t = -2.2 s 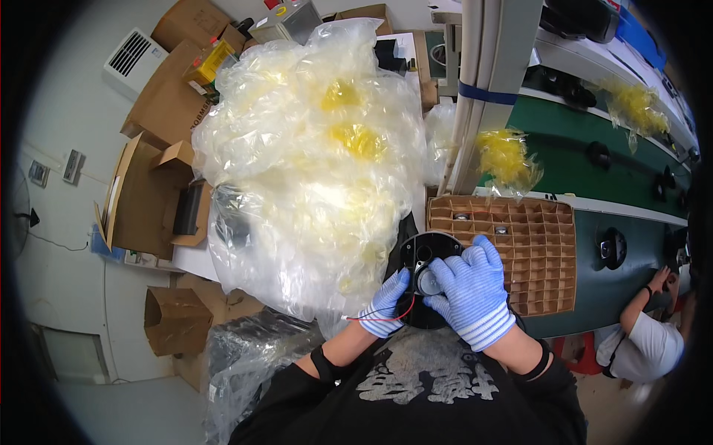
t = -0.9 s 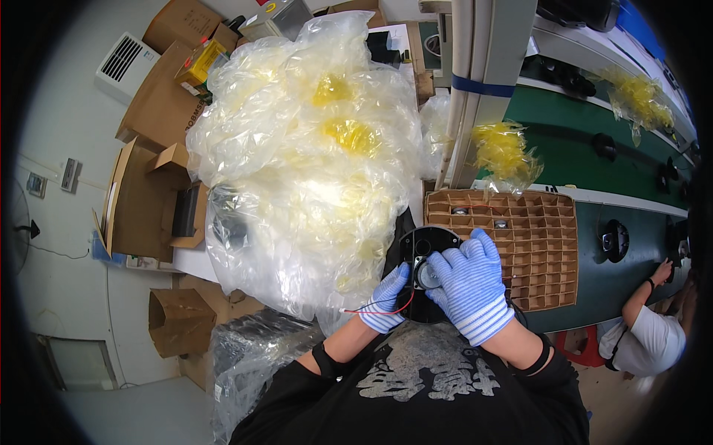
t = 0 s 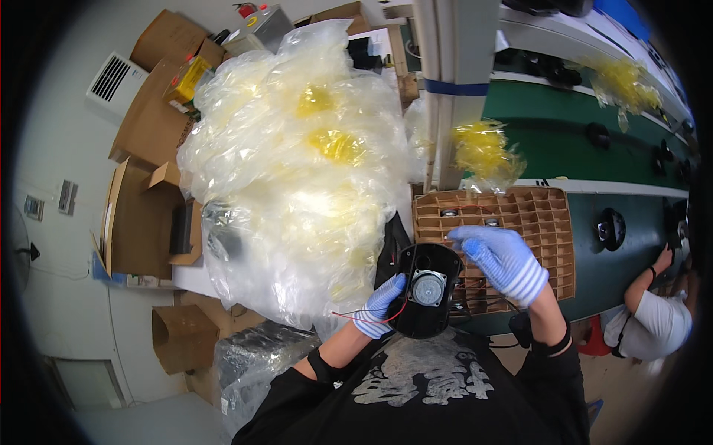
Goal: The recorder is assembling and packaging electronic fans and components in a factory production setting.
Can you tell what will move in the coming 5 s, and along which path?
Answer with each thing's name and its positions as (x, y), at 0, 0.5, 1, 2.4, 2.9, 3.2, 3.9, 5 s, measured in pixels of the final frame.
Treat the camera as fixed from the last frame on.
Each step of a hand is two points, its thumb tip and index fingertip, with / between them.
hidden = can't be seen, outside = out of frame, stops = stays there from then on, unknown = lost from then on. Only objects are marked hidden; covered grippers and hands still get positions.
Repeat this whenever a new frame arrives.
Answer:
black plastic housing half: (426, 290) (488, 251) (548, 153) hidden hidden hidden (590, 150) (590, 150)
small speaker driver with wires: (428, 288) (483, 257) hidden hidden hidden hidden hidden hidden
black plastic housing half: hidden hidden hidden hidden hidden hidden (303, 258) (397, 271)
black plastic housing half: hidden hidden hidden hidden hidden hidden (318, 278) (379, 269)
left hand: (403, 276)/(431, 269) (434, 253)/(458, 253) (296, 264)/(306, 261) (251, 239)/(231, 241) (220, 240)/(210, 239) (219, 241)/(218, 237) (305, 274)/(304, 270) (383, 270)/(370, 245)
right hand: (463, 251)/(459, 235) (511, 240)/(505, 240) (554, 168)/(551, 157) (583, 197)/(573, 191) (575, 208)/(567, 203) (572, 210)/(564, 206) (504, 223)/(498, 211) (407, 399)/(392, 394)

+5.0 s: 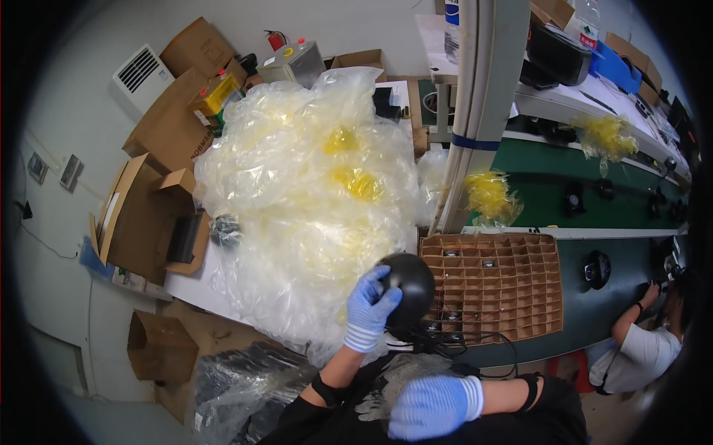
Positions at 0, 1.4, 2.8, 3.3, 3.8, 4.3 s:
black plastic housing half: (414, 289) (487, 293) (546, 165) stops
black plastic housing half: (391, 294) (401, 344) (407, 308) (411, 314) (279, 299) (316, 311)
strip of clear yellowish tape: hidden hidden hidden (455, 301) (516, 243) (524, 214)
left hand: (395, 294)/(383, 273) (359, 293)/(394, 287) (365, 261)/(392, 273) (373, 267)/(396, 273) (241, 286)/(259, 285) (269, 287)/(288, 286)
right hand: (416, 411)/(400, 406) (510, 317)/(481, 263) (559, 206)/(547, 205) (459, 310)/(463, 295) (528, 235)/(531, 230) (519, 223)/(539, 212)

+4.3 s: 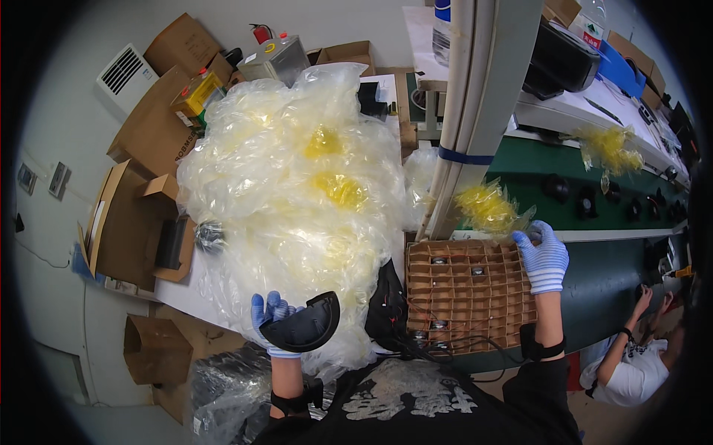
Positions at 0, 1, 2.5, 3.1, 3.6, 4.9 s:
black plastic housing half: (302, 324) (431, 322) (366, 360) (369, 358) (373, 348) (381, 328)
small speaker driver with wires: hidden hidden hidden (458, 293) (478, 277) (433, 370)
left hand: (254, 298)/(272, 299) (414, 341)/(410, 320) (335, 337)/(376, 338) (339, 332)/(380, 337) (348, 322)/(391, 328) (354, 323)/(393, 310)
right hand: (515, 236)/(536, 223) (434, 320)/(441, 287) (418, 306)/(431, 307) (508, 289)/(504, 292) (484, 299)/(479, 281) (430, 395)/(423, 362)

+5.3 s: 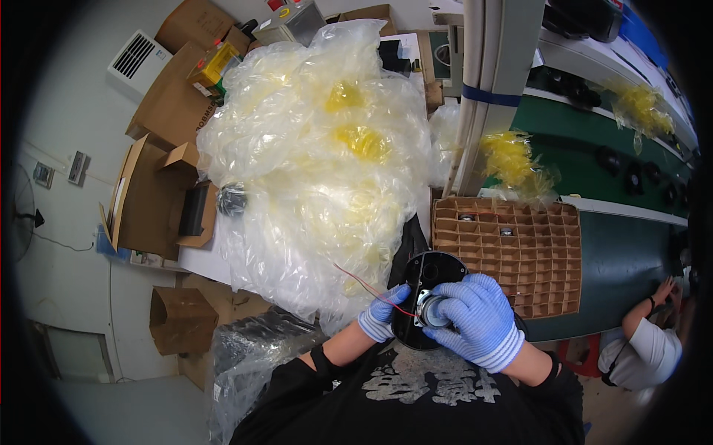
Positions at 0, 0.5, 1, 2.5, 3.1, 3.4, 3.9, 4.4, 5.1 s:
black plastic housing half: (428, 299) (426, 300) (429, 300) (467, 291) (467, 285) (467, 287) (466, 286) (466, 285) (481, 285)
small speaker driver with wires: (435, 310) (429, 300) (433, 300) (470, 289) (471, 285) (471, 287) (471, 285) (471, 283) (484, 288)
left hand: (407, 286)/(436, 283) (405, 285)/(433, 282) (403, 286)/(435, 276) (454, 266)/(474, 275) (452, 266)/(475, 268) (451, 267)/(475, 270) (450, 265)/(473, 269) (448, 263)/(473, 268) (474, 254)/(492, 272)
right hand: (432, 334)/(443, 314) (433, 319)/(437, 302) (433, 319)/(437, 302) (505, 281)/(517, 273) (469, 303)/(474, 286) (474, 299)/(480, 288) (474, 296)/(478, 285) (472, 299)/(478, 283) (516, 271)/(514, 269)

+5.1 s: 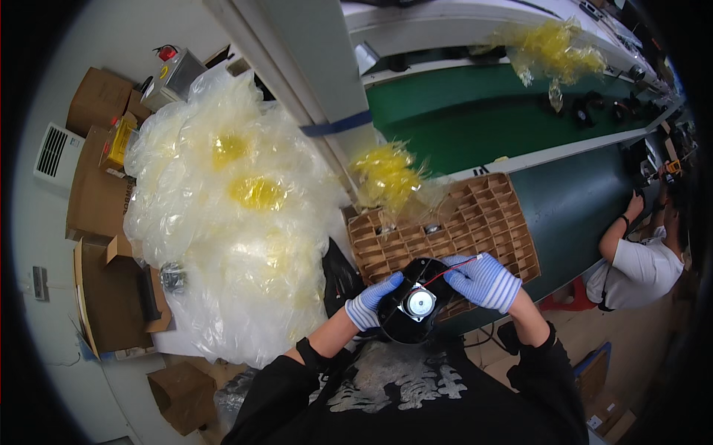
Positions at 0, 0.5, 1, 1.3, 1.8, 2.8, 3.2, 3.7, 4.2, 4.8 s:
black plastic housing half: (416, 300) (504, 161) hidden hidden hidden hidden hidden hidden hidden hidden
small speaker driver with wires: (420, 303) (504, 162) hidden hidden hidden hidden hidden hidden hidden hidden
black spherical housing: (173, 277) (173, 277) (173, 277) (173, 277) (173, 277) (172, 277) (172, 278) (212, 367) (248, 417) (237, 401)
large clear plastic bag: (225, 311) (225, 311) (225, 311) (225, 311) (225, 311) (225, 311) (200, 310) (258, 337) (250, 378) (233, 314)
left hand: (398, 273)/(426, 281) (295, 299)/(327, 293) (308, 318)/(318, 330) (278, 304)/(270, 307) (232, 282)/(229, 289) (183, 257)/(182, 258) (184, 256)/(174, 256) (243, 360)/(233, 360) (271, 394)/(257, 397) (260, 377)/(247, 369)
right hand: (448, 278)/(447, 273) (522, 174)/(519, 176) (476, 137)/(472, 142) (524, 159)/(515, 157) (436, 259)/(431, 256) unknown

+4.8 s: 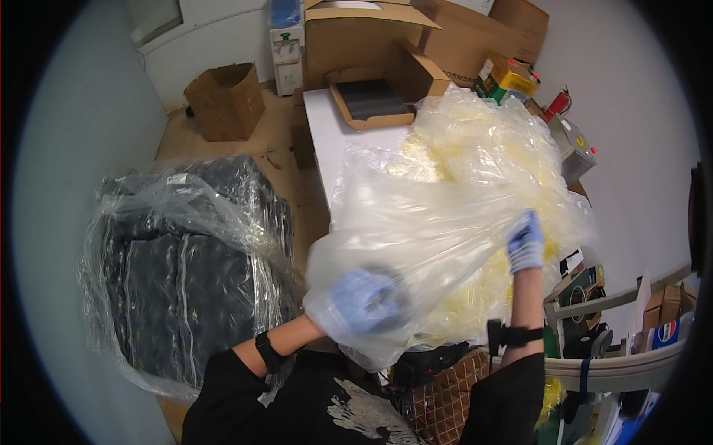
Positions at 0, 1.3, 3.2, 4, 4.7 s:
black spherical housing: (377, 298) (498, 387) (559, 397) (558, 404) (574, 414)
large clear plastic bag: (418, 250) (464, 283) stops
strip of clear yellowish tape: hidden (485, 390) (481, 389) (489, 389) (536, 422)
left hand: (393, 312)/(396, 295) (423, 414)/(449, 402) (499, 375)/(512, 342) (501, 376)/(514, 347) (502, 382)/(516, 350)
right hand: (532, 218)/(527, 221) (451, 410)/(498, 373) (471, 393)/(477, 400) (478, 399)/(490, 395) (532, 422)/(537, 430)

